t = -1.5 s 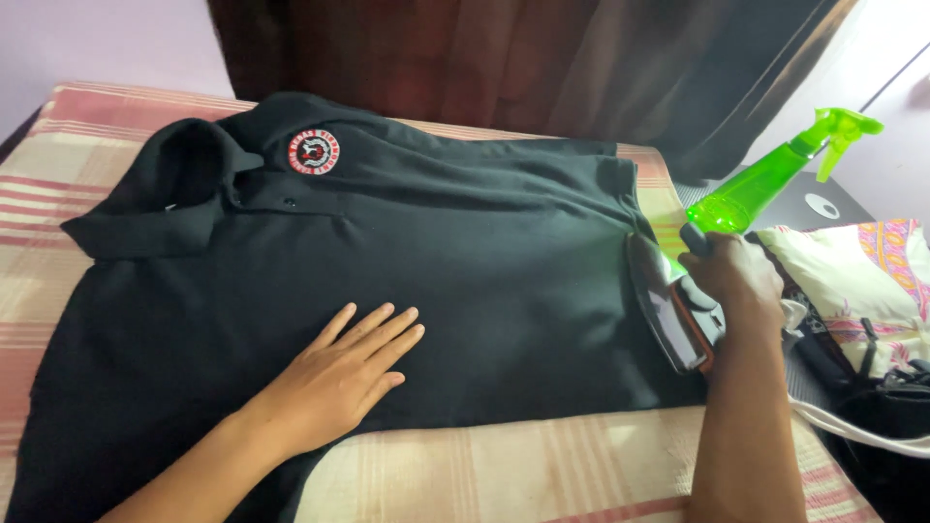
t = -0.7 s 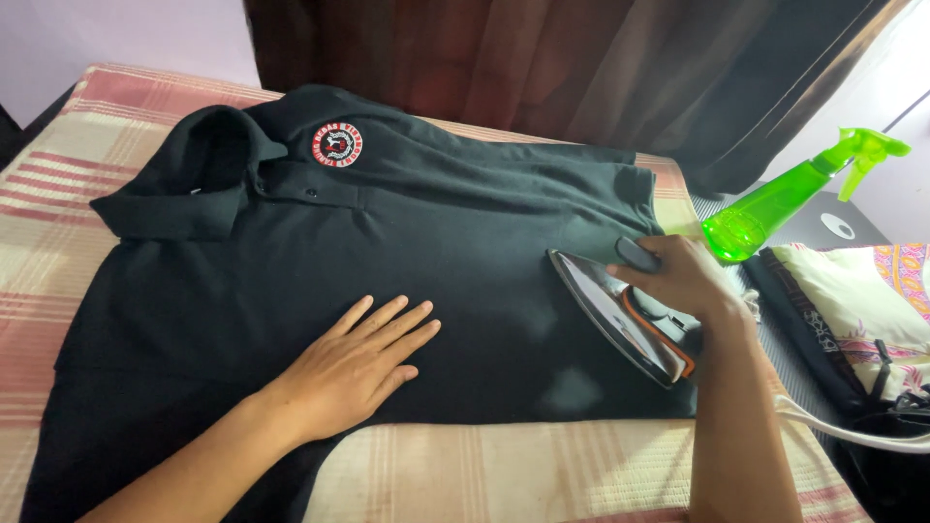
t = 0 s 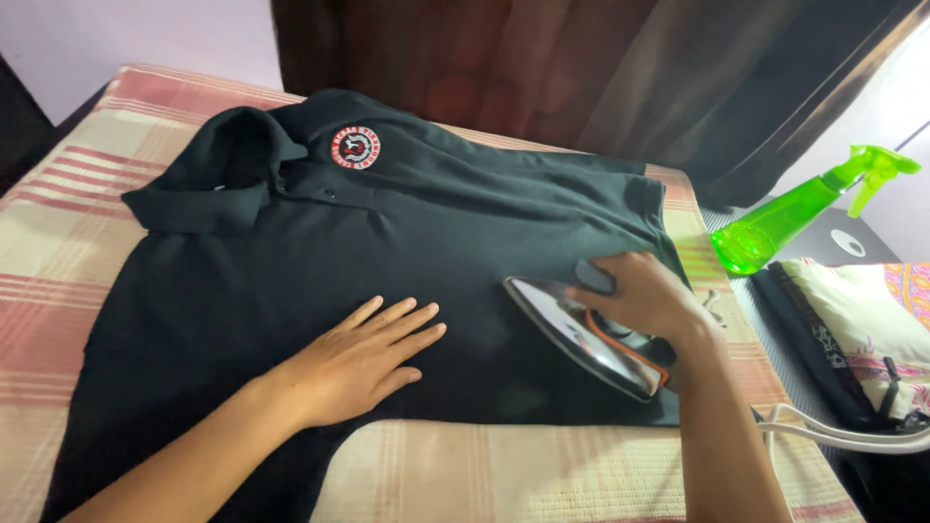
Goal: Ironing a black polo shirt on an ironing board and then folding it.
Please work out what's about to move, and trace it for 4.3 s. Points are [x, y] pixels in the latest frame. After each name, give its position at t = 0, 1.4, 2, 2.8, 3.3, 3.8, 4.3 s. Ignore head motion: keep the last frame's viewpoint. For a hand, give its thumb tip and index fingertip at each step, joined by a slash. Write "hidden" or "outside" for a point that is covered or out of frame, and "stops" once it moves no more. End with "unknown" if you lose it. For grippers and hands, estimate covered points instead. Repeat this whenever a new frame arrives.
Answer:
chrome clothes iron with grey handle: [593, 331] [438, 288] [374, 320] [278, 319] [253, 307] [250, 303] [259, 300]
left hand: [415, 376]/[441, 328] [245, 332]/[256, 300] [202, 309]/[194, 301] [118, 339]/[94, 335] [124, 335]/[96, 335] [158, 313]/[80, 313] [153, 335]/[75, 351]
right hand: [568, 292]/[609, 297] [408, 240]/[436, 224] [327, 279]/[362, 259] [218, 281]/[267, 263] [189, 272]/[225, 238] [209, 273]/[249, 241] [213, 266]/[259, 240]

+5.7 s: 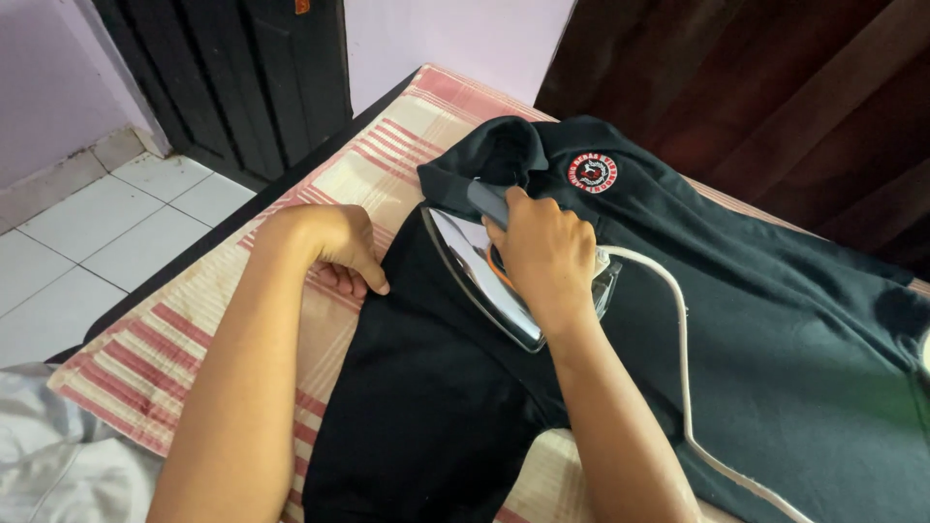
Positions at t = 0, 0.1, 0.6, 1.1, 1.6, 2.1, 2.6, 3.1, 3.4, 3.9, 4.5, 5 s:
chrome clothes iron with grey handle: [497, 270] [496, 271] [504, 310] [492, 309] [490, 302] [489, 279] [488, 285] [492, 286] [496, 289] [497, 301] [499, 269] [494, 268]
left hand: [385, 296]/[371, 286] [385, 296]/[372, 286] [381, 300]/[370, 289] [378, 303]/[358, 294] [375, 314]/[364, 299] [373, 316]/[359, 304] [395, 301]/[346, 313] [397, 305]/[350, 313] [402, 292]/[352, 309] [388, 305]/[356, 301] stops
right hand: [485, 231]/[512, 219] [480, 227]/[513, 221] [498, 281]/[509, 268] [488, 282]/[499, 261] [485, 274]/[501, 249] [473, 242]/[505, 225] [480, 255]/[503, 235] [486, 258]/[509, 250] [488, 256]/[509, 239] [485, 268]/[504, 251] [486, 229]/[519, 220] [476, 231]/[504, 215]

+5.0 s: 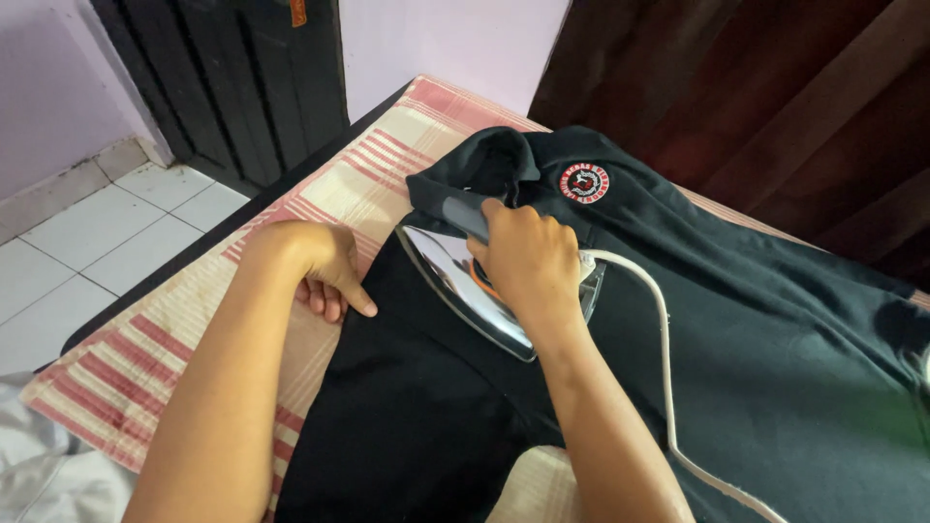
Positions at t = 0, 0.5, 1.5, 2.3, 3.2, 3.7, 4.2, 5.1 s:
chrome clothes iron with grey handle: [482, 282] [483, 281] [507, 345] [606, 409] [678, 436] [668, 449] [661, 439] [654, 424]
left hand: [369, 320]/[340, 317] [369, 320]/[341, 317] [368, 324]/[341, 317] [373, 320]/[345, 315] [448, 334]/[439, 341] [456, 340]/[439, 340] [453, 341]/[437, 339] [490, 357]/[484, 354]
right hand: [464, 244]/[493, 228] [468, 244]/[494, 231] [497, 310]/[517, 306] [629, 386]/[639, 378] [713, 423]/[729, 435] [687, 446]/[711, 448] [685, 430]/[707, 438] [668, 419]/[667, 378]

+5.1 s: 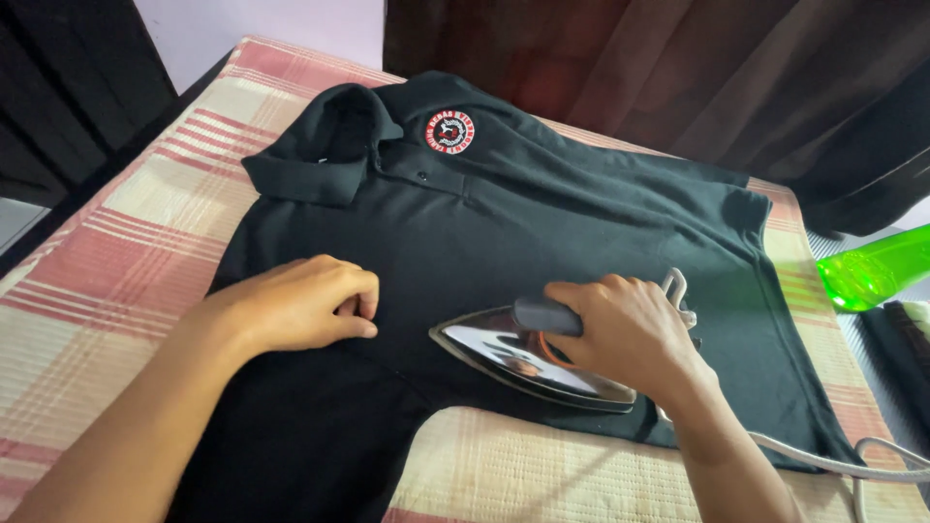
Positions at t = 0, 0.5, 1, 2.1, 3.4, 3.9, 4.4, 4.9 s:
chrome clothes iron with grey handle: [539, 352] [538, 340] [534, 294] [499, 291] [707, 387] [756, 393] [758, 376] [754, 342]
left hand: [362, 331]/[357, 330] [368, 348]/[365, 320] [365, 347]/[365, 320] [362, 344]/[363, 320] [357, 351]/[353, 322] [361, 345]/[406, 349] [539, 423]/[574, 373] [538, 442]/[573, 371]
right hand: [549, 343]/[545, 305] [550, 328]/[551, 293] [529, 261]/[548, 240] [496, 259]/[505, 245] [732, 368]/[742, 374] [786, 368]/[788, 358] [784, 350]/[788, 346] [791, 312]/[794, 308]

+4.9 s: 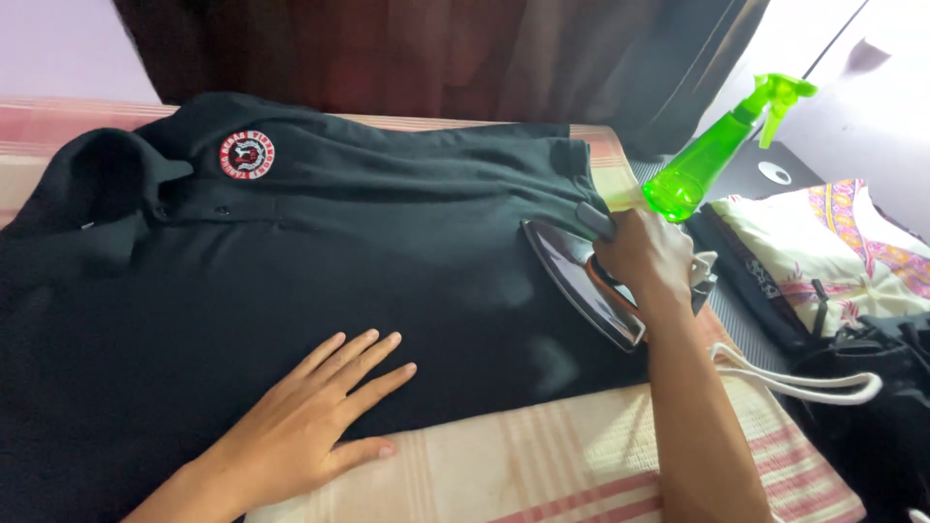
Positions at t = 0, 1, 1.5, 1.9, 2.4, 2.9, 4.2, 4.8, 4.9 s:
chrome clothes iron with grey handle: [593, 279] [643, 280] [639, 288] [643, 289] [647, 292] [654, 293] [746, 212] [726, 212] [725, 212]
left hand: [398, 451]/[414, 368] [393, 449]/[416, 369] [388, 449]/[413, 384] [395, 419]/[413, 388] [498, 429]/[512, 370] [497, 426]/[511, 371] stops
right hand: [610, 243]/[616, 238] [662, 247]/[681, 244] [661, 256]/[675, 254] [621, 234]/[680, 235] [643, 231]/[650, 212] [651, 235]/[657, 216] [765, 223]/[776, 246] [751, 234]/[751, 249] [752, 234]/[760, 239]

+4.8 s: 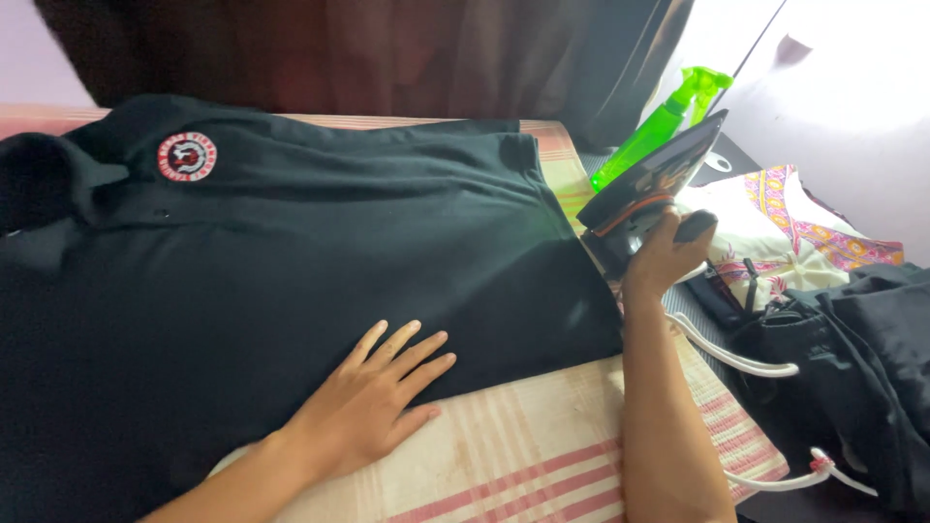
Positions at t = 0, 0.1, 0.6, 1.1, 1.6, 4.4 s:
chrome clothes iron with grey handle: [654, 196] [652, 196] [640, 214] stops
black polo shirt with red logo: [269, 276] [269, 276] [269, 276] [269, 276] [279, 297] [357, 386]
left hand: [438, 411]/[453, 359] [437, 411]/[452, 360] [398, 415]/[415, 364] [269, 493]/[237, 406] [17, 492]/outside outside
right hand: [678, 216]/[678, 229] [678, 216]/[686, 220] [654, 233]/[722, 236] [498, 396]/[461, 367] [508, 382]/[492, 371] unknown

